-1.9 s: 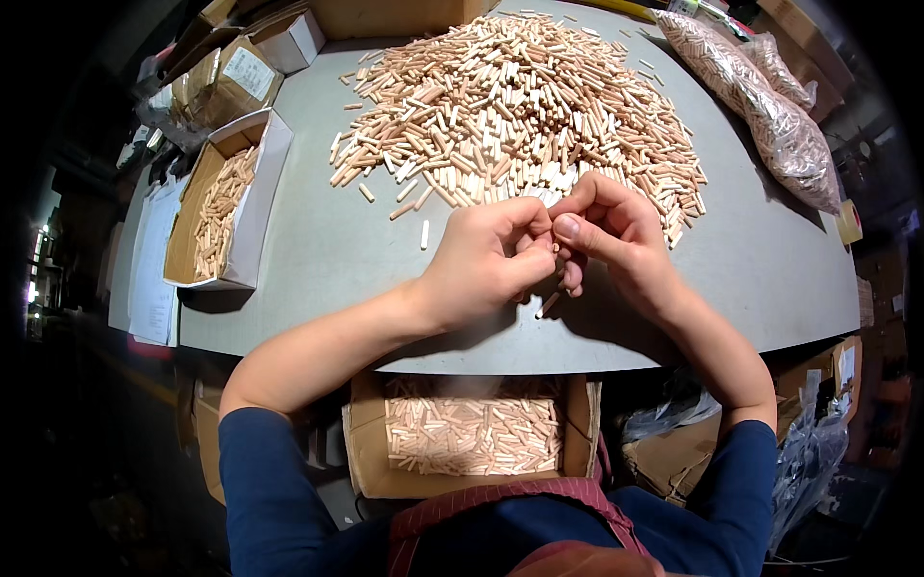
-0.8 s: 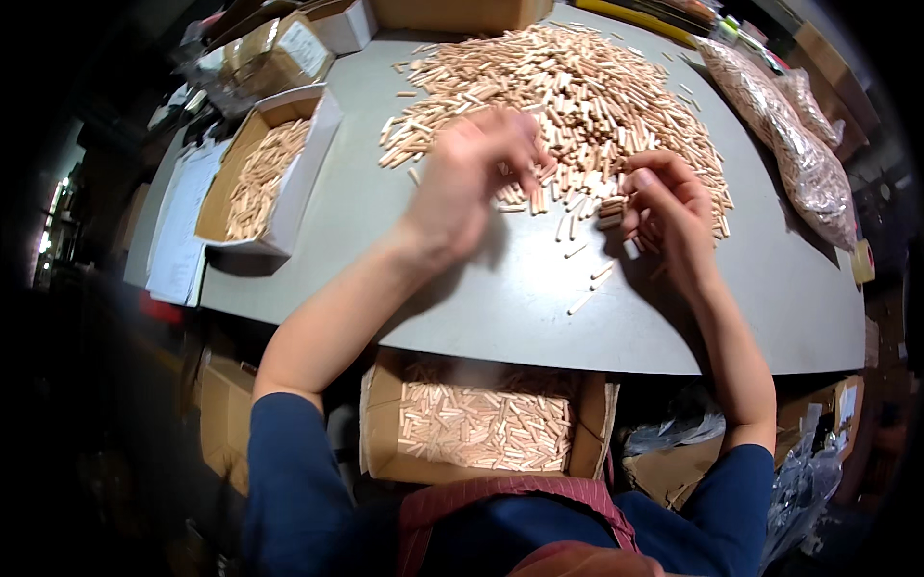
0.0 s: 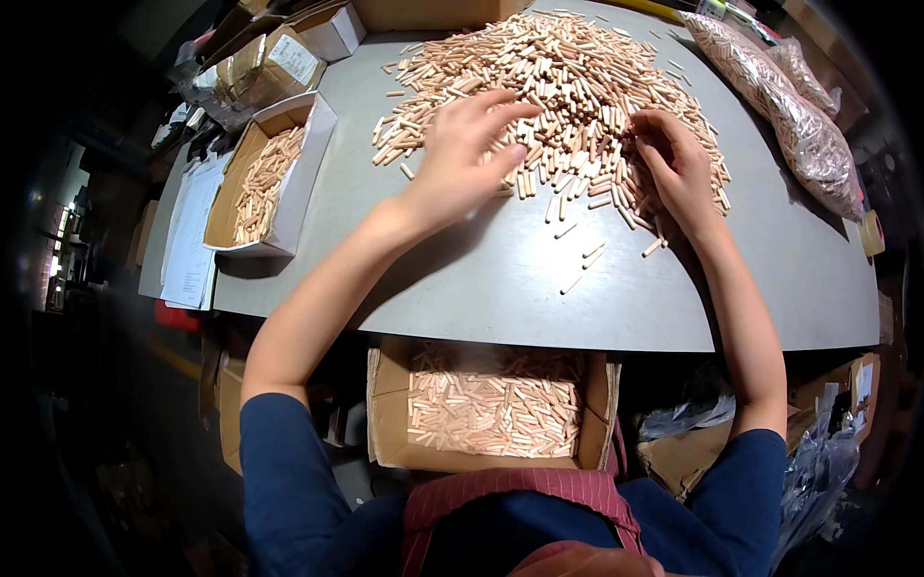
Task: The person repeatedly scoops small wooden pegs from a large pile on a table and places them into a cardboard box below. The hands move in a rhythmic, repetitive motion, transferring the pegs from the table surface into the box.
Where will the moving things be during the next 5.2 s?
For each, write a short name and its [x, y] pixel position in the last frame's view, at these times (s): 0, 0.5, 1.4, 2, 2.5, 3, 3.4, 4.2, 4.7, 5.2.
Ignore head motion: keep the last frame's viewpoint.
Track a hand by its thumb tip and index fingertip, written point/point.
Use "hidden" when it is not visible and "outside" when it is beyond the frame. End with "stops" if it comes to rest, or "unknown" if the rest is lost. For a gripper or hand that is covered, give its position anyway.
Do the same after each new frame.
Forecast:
bunch of wooden pegs: [508, 151] [501, 213] [478, 260] [495, 271] [493, 277] [507, 270] [507, 285] [505, 284] [512, 275] [520, 305]
left hand: [520, 149]/[531, 112] [547, 260]/[570, 204] [465, 322]/[451, 234] [468, 359]/[458, 258] [449, 308]/[452, 236] [486, 351]/[501, 275] [454, 344]/[464, 285] [442, 293]/[449, 257] [473, 286]/[482, 228] [468, 319]/[497, 278]
right hand: [642, 142]/[636, 120] [641, 143]/[630, 121] [640, 145]/[628, 118] [640, 151]/[628, 116] [641, 149]/[630, 116] [641, 148]/[628, 116] [641, 150]/[628, 115] [640, 149]/[625, 118] [640, 151]/[626, 117] [634, 148]/[619, 128]

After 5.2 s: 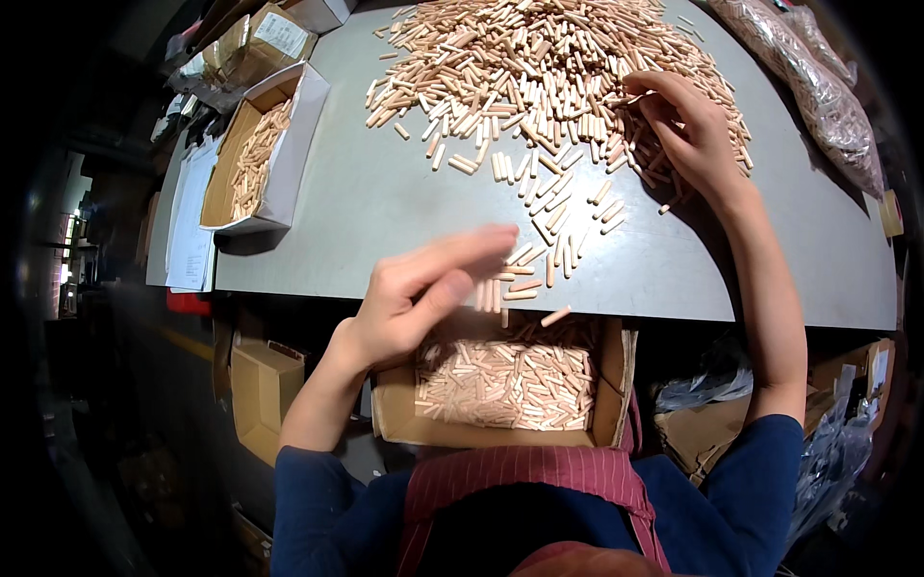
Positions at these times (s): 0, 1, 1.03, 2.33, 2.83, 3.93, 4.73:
bunch of wooden pegs: [527, 267] [534, 336] [534, 336] hidden hidden hidden hidden
bunch of wooden pegs: hidden [542, 179] [542, 179] [515, 205] [509, 254] stops
left hand: [469, 283]/[502, 237] [508, 352]/[545, 300] [504, 315]/[537, 275] [548, 320]/[570, 218] [431, 223]/[438, 163] [487, 169]/[546, 169] [482, 176]/[513, 145]

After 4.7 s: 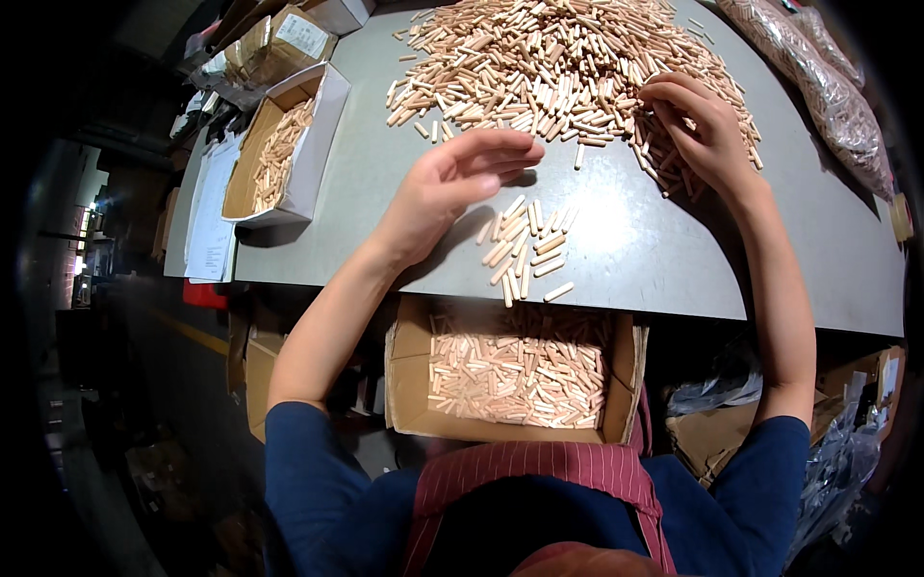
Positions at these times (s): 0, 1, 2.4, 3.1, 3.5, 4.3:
bunch of wooden pegs: [525, 248] [560, 291] hidden hidden hidden hidden
bunch of wooden pegs: hidden [513, 123] [542, 211] [513, 217] [521, 211] [516, 225]
left hand: [498, 173]/[528, 144] [563, 302]/[604, 273] [550, 283]/[564, 195] [528, 277]/[521, 177] [551, 325]/[583, 236] [486, 206]/[482, 139]

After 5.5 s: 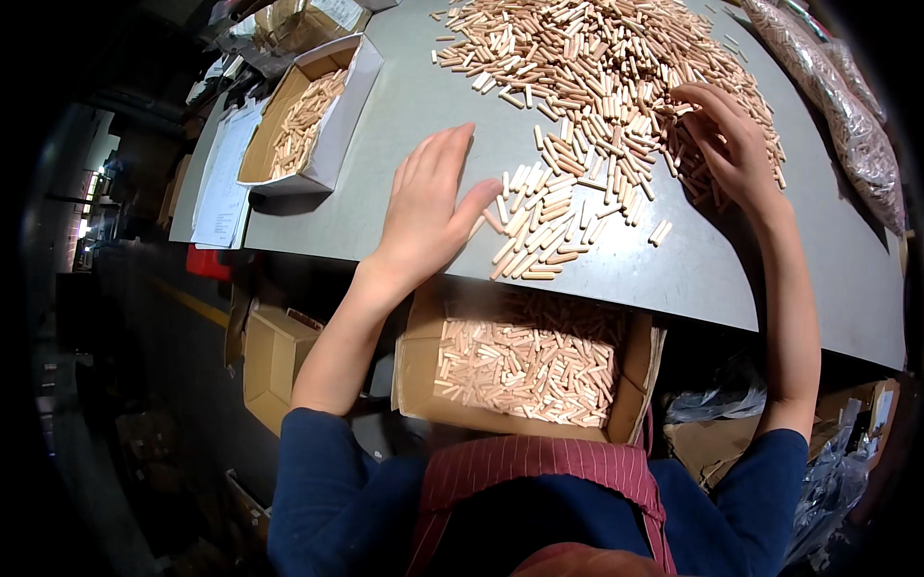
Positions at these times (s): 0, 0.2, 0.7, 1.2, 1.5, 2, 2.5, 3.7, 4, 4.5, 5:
bunch of wooden pegs: [537, 224] [537, 224] [548, 242] [569, 226] [573, 251] [568, 258] [593, 268] [558, 215] [542, 213] [553, 321] hidden
left hand: [494, 188]/[467, 130] [504, 194]/[467, 129] [523, 262]/[500, 140] [537, 301]/[551, 152] [526, 304]/[560, 179] [517, 185]/[503, 130] [532, 310]/[546, 166] [565, 323]/[591, 224] [558, 320]/[576, 228] [534, 318]/[549, 312] [592, 238]/[604, 233]
right hand: [694, 117]/[676, 93] [692, 120]/[676, 92] [691, 119]/[677, 87] [690, 114]/[679, 71] [691, 116]/[675, 74] [688, 118]/[671, 79] [679, 116]/[671, 79] [671, 140]/[661, 125] [639, 210]/[634, 202] [632, 220]/[633, 214] [630, 223]/[624, 210]

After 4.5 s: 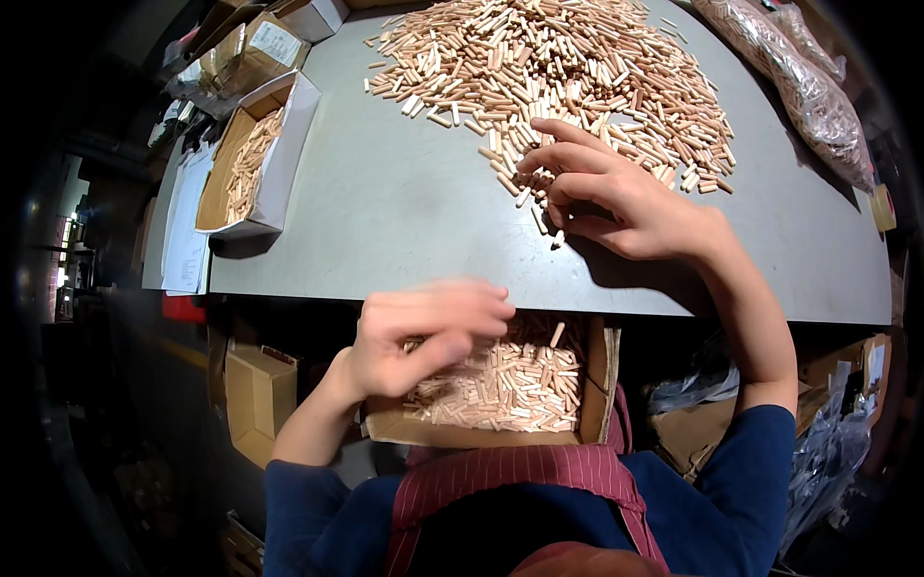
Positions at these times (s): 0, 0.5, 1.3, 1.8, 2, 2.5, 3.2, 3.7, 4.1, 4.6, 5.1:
small wooden peg: [559, 238] [554, 240] [545, 225] [241, 120] hidden hidden hidden hidden hidden hidden hidden
bunch of wooden pegs: hidden hidden hidden hidden [527, 140] [541, 134] [511, 198] [466, 214] [484, 219] [493, 226] [501, 226]
left hand: [471, 335]/[492, 326] [531, 246]/[542, 240] [541, 234]/[529, 228] [254, 125]/[277, 110] [396, 149]/[413, 136] [569, 126]/[583, 91] [514, 228]/[538, 173] [448, 242]/[429, 164] [485, 273]/[469, 175] [498, 281]/[489, 183] [502, 171]/[492, 113]
right hand: [572, 223]/[570, 216] [570, 225]/[561, 213] [556, 233]/[556, 215] [591, 143]/[585, 132] [619, 103]/[611, 94] [630, 90]/[626, 81] [631, 99]/[625, 90] stops

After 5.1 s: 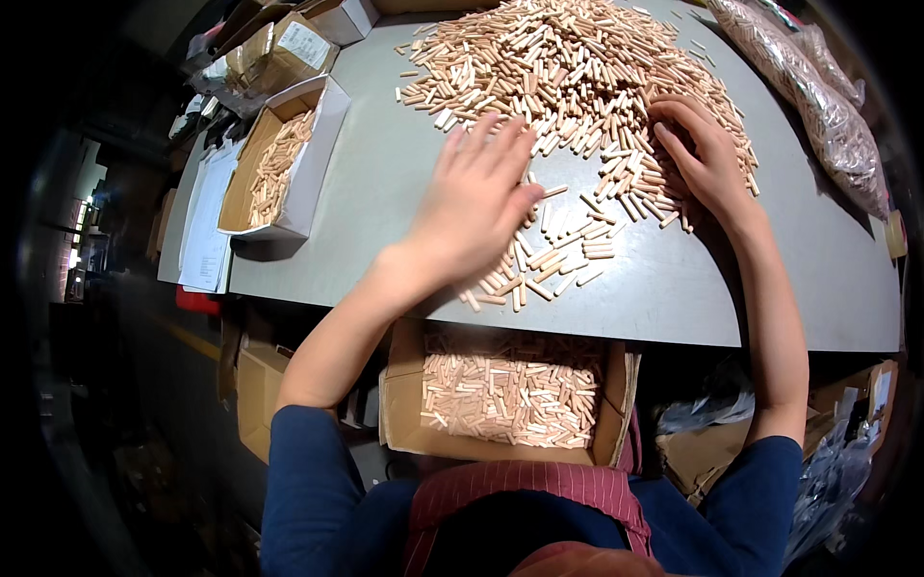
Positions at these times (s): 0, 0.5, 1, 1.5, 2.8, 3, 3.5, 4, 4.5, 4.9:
bunch of wooden pegs: [527, 245] [510, 245] [520, 254] [519, 257] [545, 245] [545, 243] [544, 260] [536, 263] [542, 269] [549, 263]
left hand: [533, 193]/[524, 133] [428, 211]/[438, 166] [430, 278]/[472, 229] [396, 234]/[390, 202] [497, 284]/[470, 175] [473, 200]/[439, 136] [474, 226]/[512, 181] [455, 201]/[435, 157] [485, 304]/[457, 195] [519, 346]/[511, 206]
right hand: [658, 128]/[653, 111] [662, 127]/[656, 109] [667, 124]/[660, 109] [666, 126]/[659, 111] [656, 131]/[657, 88] [656, 129]/[657, 86] [654, 131]/[652, 92] [652, 134]/[649, 99] [651, 136]/[649, 97] [644, 138]/[648, 87]

